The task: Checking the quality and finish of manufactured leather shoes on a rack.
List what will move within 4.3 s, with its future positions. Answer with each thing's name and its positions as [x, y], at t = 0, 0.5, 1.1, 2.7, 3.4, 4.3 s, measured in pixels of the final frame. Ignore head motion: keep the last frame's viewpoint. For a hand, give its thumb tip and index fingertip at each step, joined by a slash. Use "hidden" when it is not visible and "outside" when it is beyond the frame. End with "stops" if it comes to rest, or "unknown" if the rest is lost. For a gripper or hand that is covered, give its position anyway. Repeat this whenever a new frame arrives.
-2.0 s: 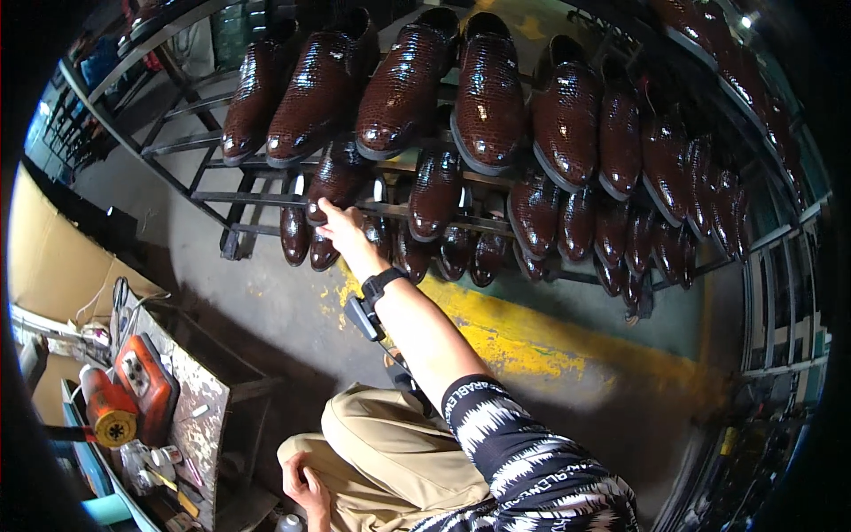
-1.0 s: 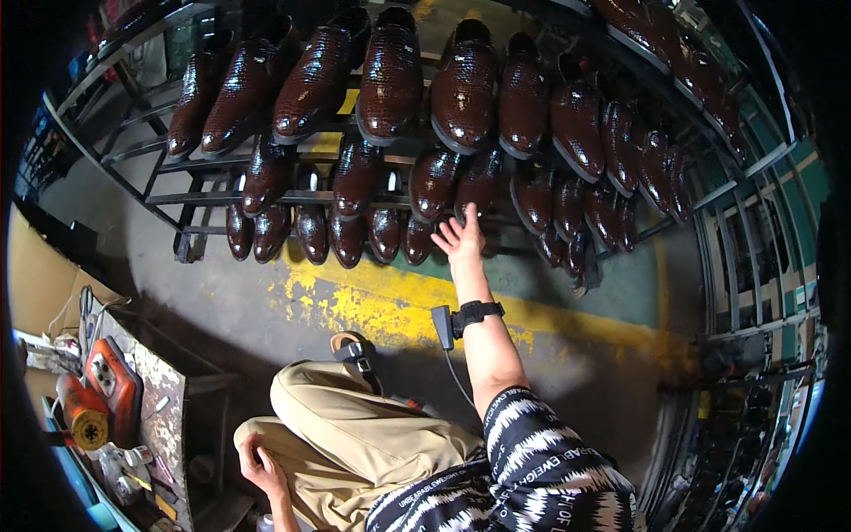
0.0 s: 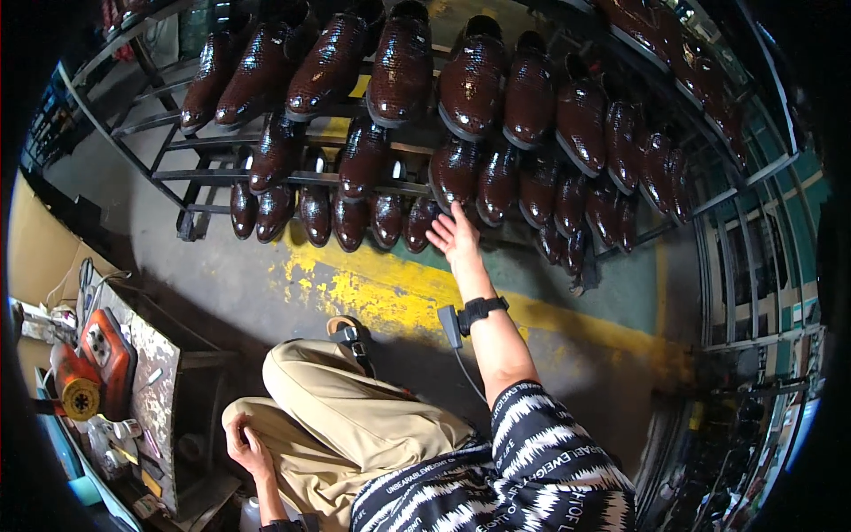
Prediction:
glossy brown textured leather loafer: [363, 158] [363, 158] [363, 158] [363, 158] [363, 158] [341, 195]
right hand: [454, 203]/[451, 211] [304, 424]/[284, 383] [308, 423]/[284, 397] [311, 421]/[286, 398] [347, 242]/[374, 233] [388, 256]/[394, 247]

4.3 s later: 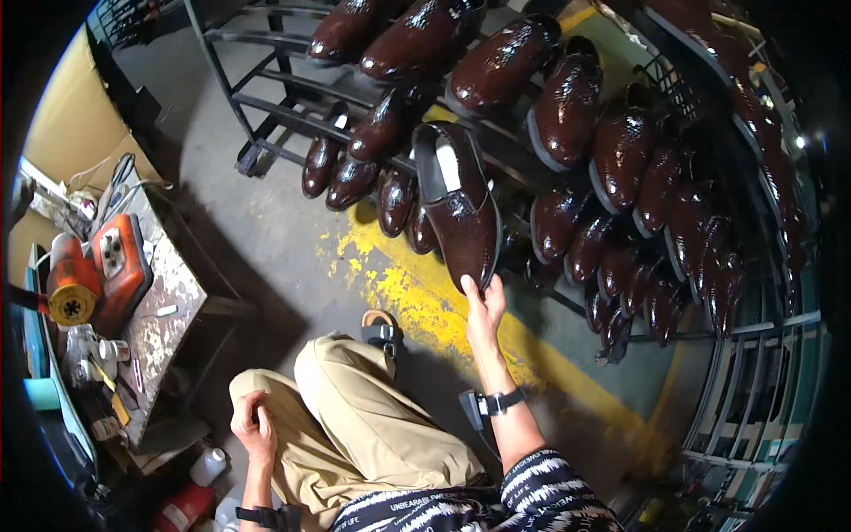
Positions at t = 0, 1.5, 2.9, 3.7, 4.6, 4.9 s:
glossy brown textured leather loafer: [457, 206] [145, 250] [38, 220] [32, 220] [95, 283] [210, 276]
right hand: [467, 278]/[474, 271] [267, 254]/[269, 238] [78, 197]/[90, 190] [71, 203]/[85, 192] [220, 249]/[223, 245] [383, 285]/[373, 274]

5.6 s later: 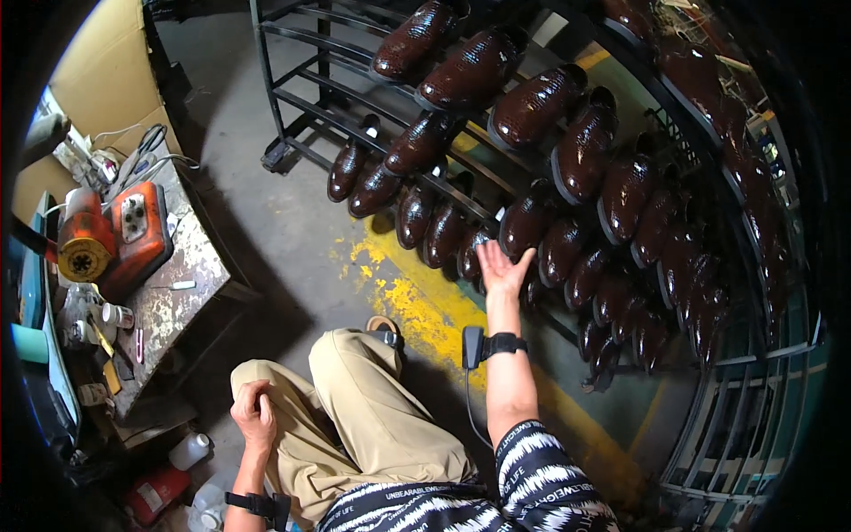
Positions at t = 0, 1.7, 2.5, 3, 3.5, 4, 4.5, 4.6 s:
glossy brown textured leather loafer: [422, 142] [372, 276] [408, 243] [438, 159] [445, 160] stops
glossy brown textured leather loafer: [473, 253] [473, 253] [473, 253] [473, 253] [473, 253] [470, 247] [471, 261] [470, 278]
right hand: [533, 248]/[501, 243] [446, 340]/[446, 306] [456, 289]/[450, 271] [434, 195]/[442, 202] [481, 290]/[483, 306] [480, 272]/[466, 287] [480, 303]/[476, 303] [483, 332]/[478, 330]

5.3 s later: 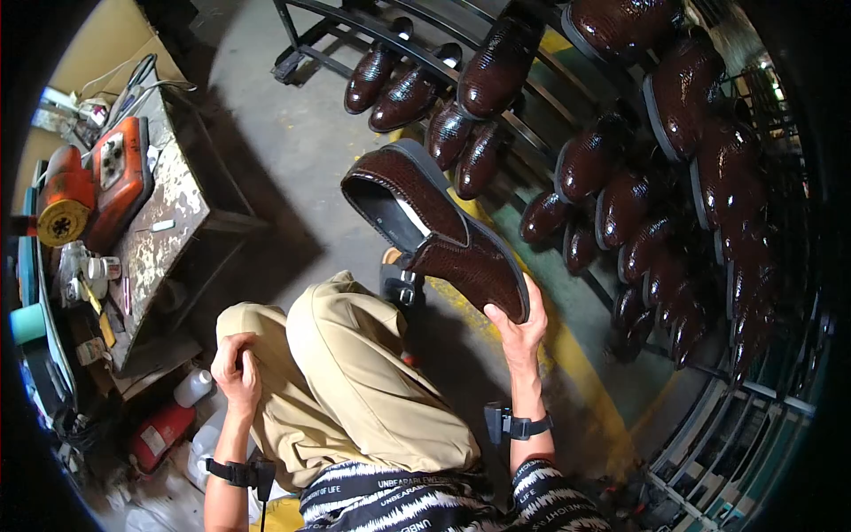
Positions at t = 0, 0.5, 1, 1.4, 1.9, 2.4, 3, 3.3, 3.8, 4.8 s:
glossy brown textured leather loafer: [439, 233] [429, 243] [516, 230] [525, 188] stops
glossy brown textured leather loafer: [580, 246] [580, 246] [580, 246] [580, 246] [580, 246] [580, 246] [580, 246] [572, 243] [583, 262] [511, 276]
right hand: [489, 306]/[517, 271] [489, 316]/[520, 278] [517, 281]/[516, 276] [489, 210]/[483, 218] [395, 321]/[392, 288] [348, 384]/[339, 338] [554, 268]/[550, 284] [578, 251]/[565, 268] [599, 266]/[595, 264] [565, 343]/[585, 310]

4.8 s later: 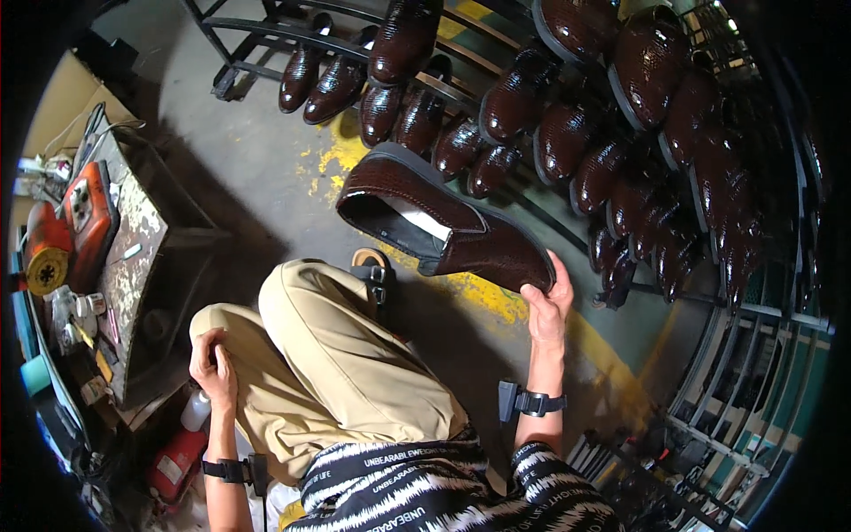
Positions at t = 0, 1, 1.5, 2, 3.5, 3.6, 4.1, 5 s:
glossy brown textured leather loafer: [404, 40] [404, 40] [404, 40] [404, 40] [404, 38] [404, 47] [386, 138] [392, 163]
glossy brown textured leather loafer: [445, 226] [516, 248] [471, 235] [441, 224] [238, 270] [238, 271] [247, 277] [248, 281]
left hand: [216, 345]/[219, 333] [216, 346]/[220, 334] [219, 343]/[221, 333] [218, 346]/[221, 335] [246, 314]/[233, 292] stops
right hand: [525, 287]/[543, 251] [529, 307]/[525, 298] [510, 293]/[506, 282] [500, 288]/[492, 273] [414, 61]/[419, 66] [413, 78]/[424, 78] [424, 248]/[473, 215] [475, 272]/[457, 234]

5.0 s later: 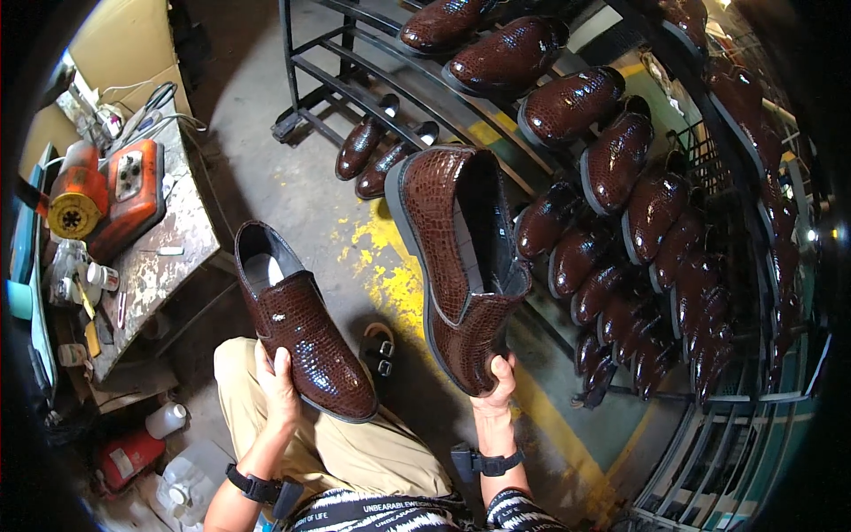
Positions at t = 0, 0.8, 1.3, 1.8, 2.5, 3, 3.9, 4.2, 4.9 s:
glossy brown textured leather loafer: [460, 266] [501, 195] [472, 146] stops
glossy brown textured leather loafer: [303, 326] [300, 328] [298, 326] [293, 327] [314, 322] [309, 324] [419, 117] stops
left hand: [282, 349]/[272, 330] [266, 345]/[273, 332] [272, 350]/[269, 331] [261, 348]/[268, 331] [286, 352]/[267, 323] [287, 355]/[265, 328] [317, 365]/[309, 335] stops
right hand: [499, 359]/[486, 328] [496, 219]/[516, 218] [459, 150]/[485, 168] [437, 200]/[451, 203] [359, 372]/[341, 350] [361, 388]/[348, 350] [401, 128]/[430, 139] [407, 143]/[390, 156] [371, 291]/[363, 291]

